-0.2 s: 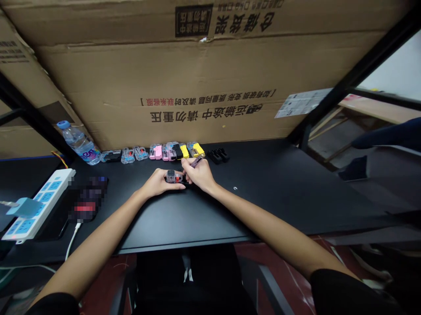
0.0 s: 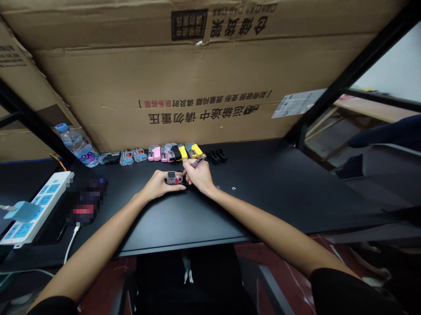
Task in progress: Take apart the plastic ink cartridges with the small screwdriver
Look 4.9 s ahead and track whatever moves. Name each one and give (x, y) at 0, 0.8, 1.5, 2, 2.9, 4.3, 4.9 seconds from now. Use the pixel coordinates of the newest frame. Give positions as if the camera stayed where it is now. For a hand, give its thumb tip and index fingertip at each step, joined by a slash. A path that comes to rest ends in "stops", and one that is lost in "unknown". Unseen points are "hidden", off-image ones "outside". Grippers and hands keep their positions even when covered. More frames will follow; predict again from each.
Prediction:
small purple screwdriver: (196, 164) (203, 170) (198, 169) (200, 164) (207, 159) (204, 171) (203, 167)
clear plastic ink cartridge: (174, 179) (171, 181) (172, 179) (175, 180) (156, 164) (165, 173) (168, 176)
black plastic cartridge cover: (185, 182) (185, 182) (186, 181) (186, 179) (170, 161) (177, 168) (179, 167)
left hand: (185, 189)/(183, 176) (183, 189)/(183, 177) (182, 189)/(183, 175) (184, 188)/(184, 171) (170, 165)/(166, 160) (176, 174)/(176, 166) (179, 177)/(177, 174)
right hand: (182, 158)/(185, 173) (183, 165)/(189, 178) (181, 163)/(188, 178) (186, 158)/(187, 172) (194, 157)/(199, 168) (181, 165)/(185, 173) (182, 160)/(185, 171)

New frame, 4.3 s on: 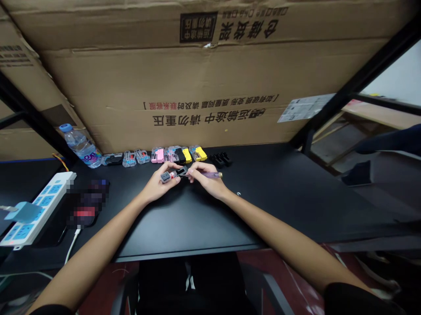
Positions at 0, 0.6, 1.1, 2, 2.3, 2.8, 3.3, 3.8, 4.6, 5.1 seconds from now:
small purple screwdriver: (209, 175) (208, 171) (205, 171) (205, 179) (209, 171) (196, 179) (207, 169) (195, 181) (202, 176) (200, 179)
clear plastic ink cartridge: (168, 176) (172, 179) (173, 180) (174, 178) (170, 173) (154, 164) (159, 160) (172, 164) (175, 166) (177, 171)
black plastic cartridge cover: (182, 171) (184, 170) (184, 174) (183, 175) (181, 174) (169, 161) (174, 164) (179, 176) (181, 180) (184, 185)
left hand: (181, 178)/(180, 169) (183, 181)/(181, 177) (185, 182)/(185, 178) (182, 182)/(183, 174) (183, 179)/(178, 170) (170, 164)/(164, 160) (170, 166)/(168, 159) (179, 169)/(178, 167) (180, 173)/(181, 168) (181, 176)/(181, 174)
right hand: (186, 169)/(190, 177) (187, 163)/(189, 174) (185, 165)/(189, 175) (186, 174)/(190, 182) (192, 166)/(199, 176) (181, 180)/(182, 184) (197, 160)/(191, 170) (181, 180)/(183, 177) (184, 176)/(186, 181) (184, 178)/(194, 186)

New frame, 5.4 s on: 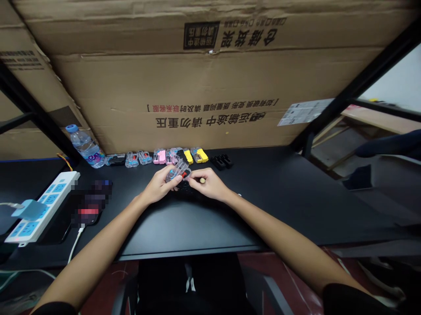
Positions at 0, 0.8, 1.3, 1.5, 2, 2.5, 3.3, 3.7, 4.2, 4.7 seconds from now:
small purple screwdriver: (201, 180) (203, 180) (223, 162) (223, 161) (224, 162) (224, 163) (215, 161) (214, 160) (206, 170) (196, 183)
clear plastic ink cartridge: (178, 172) (174, 168) (164, 167) (160, 171) (157, 178) hidden hidden (134, 175) stops
black plastic cartridge cover: (185, 186) (185, 181) (213, 164) (214, 162) (217, 163) (216, 162) hidden hidden hidden hidden
clear plastic ink cartridge: (176, 151) (176, 151) (176, 151) (176, 151) (176, 151) (176, 151) (176, 151) (176, 151) (176, 151) (176, 171)
black plastic cartridge cover: (182, 155) (182, 155) (182, 155) (182, 155) (182, 155) (182, 155) (182, 155) (182, 155) (181, 156) (183, 175)
left hand: (182, 178)/(183, 175) (176, 170)/(175, 171) (167, 167)/(161, 151) (163, 170)/(163, 155) (158, 172)/(155, 165) (159, 175)/(156, 178) (145, 170)/(143, 173) (170, 176)/(172, 171) (151, 172)/(149, 175) (177, 177)/(180, 165)
right hand: (186, 179)/(194, 188) (189, 176)/(194, 184) (218, 163)/(219, 164) (218, 162)/(220, 163) (221, 158)/(227, 150) (220, 165)/(217, 155) (212, 160)/(209, 151) (209, 158)/(204, 149) (186, 165)/(181, 155) (188, 177)/(181, 168)

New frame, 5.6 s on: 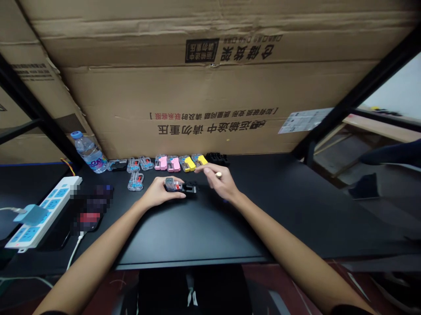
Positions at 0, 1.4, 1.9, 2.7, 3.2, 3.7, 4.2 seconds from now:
small purple screwdriver: (215, 173) (207, 177) (206, 177) (206, 176) (205, 179) (206, 179) (211, 176)
clear plastic ink cartridge: (174, 185) (176, 188) (177, 188) stops
black plastic cartridge cover: (189, 188) (190, 190) (190, 190) (193, 191) (194, 195) (194, 193) (194, 190)
left hand: (185, 197)/(183, 185) (188, 200)/(183, 191) (188, 201)/(185, 189) (191, 200)/(189, 188) (191, 203)/(189, 192) (193, 200)/(191, 188) (192, 197)/(189, 186)
right hand: (204, 170)/(195, 173) (192, 170)/(195, 180) (191, 172)/(194, 182) (191, 169)/(197, 183) (188, 175)/(191, 189) (190, 171)/(191, 186) (195, 167)/(195, 181)

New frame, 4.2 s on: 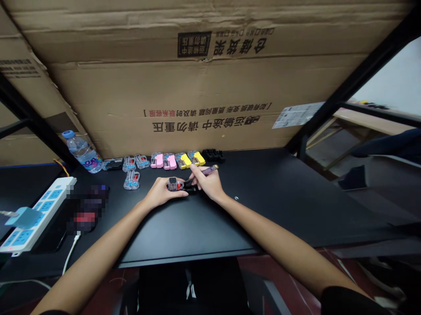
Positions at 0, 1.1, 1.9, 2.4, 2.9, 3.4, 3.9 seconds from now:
clear plastic ink cartridge: (176, 184) (162, 174) (170, 180) (171, 181) (173, 183) stops
black plastic cartridge cover: (189, 186) (177, 172) (182, 178) (183, 179) stops
left hand: (187, 194)/(185, 183) (177, 178)/(173, 170) (181, 185)/(180, 175) (182, 186)/(181, 176) (183, 187)/(184, 175) stops
right hand: (190, 164)/(190, 178) (199, 162)/(199, 173) (188, 173)/(188, 180) (186, 171)/(190, 182) (188, 166)/(189, 178) (187, 169)/(192, 182) (185, 177)/(193, 185)

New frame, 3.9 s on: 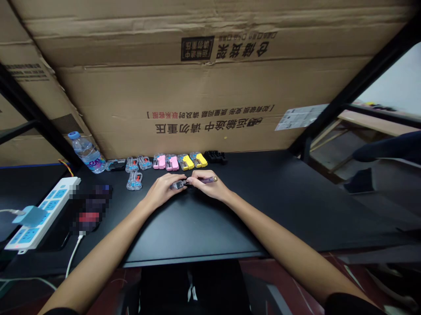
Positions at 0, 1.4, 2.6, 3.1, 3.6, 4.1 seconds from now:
clear plastic ink cartridge: (178, 185) (178, 184) (162, 168) (169, 172) (174, 174) (174, 173)
black plastic cartridge cover: (187, 183) (185, 182) (176, 171) (184, 177) (188, 179) (187, 179)
left hand: (186, 188)/(187, 178) (181, 185)/(185, 176) (175, 173)/(169, 170) (179, 177)/(177, 171) (181, 177)/(180, 173) (180, 177)/(181, 174)
right hand: (188, 178)/(195, 187) (190, 177)/(188, 182) (189, 179)/(192, 188) (192, 174)/(188, 175) (185, 183)/(186, 181) (187, 179)/(186, 177)

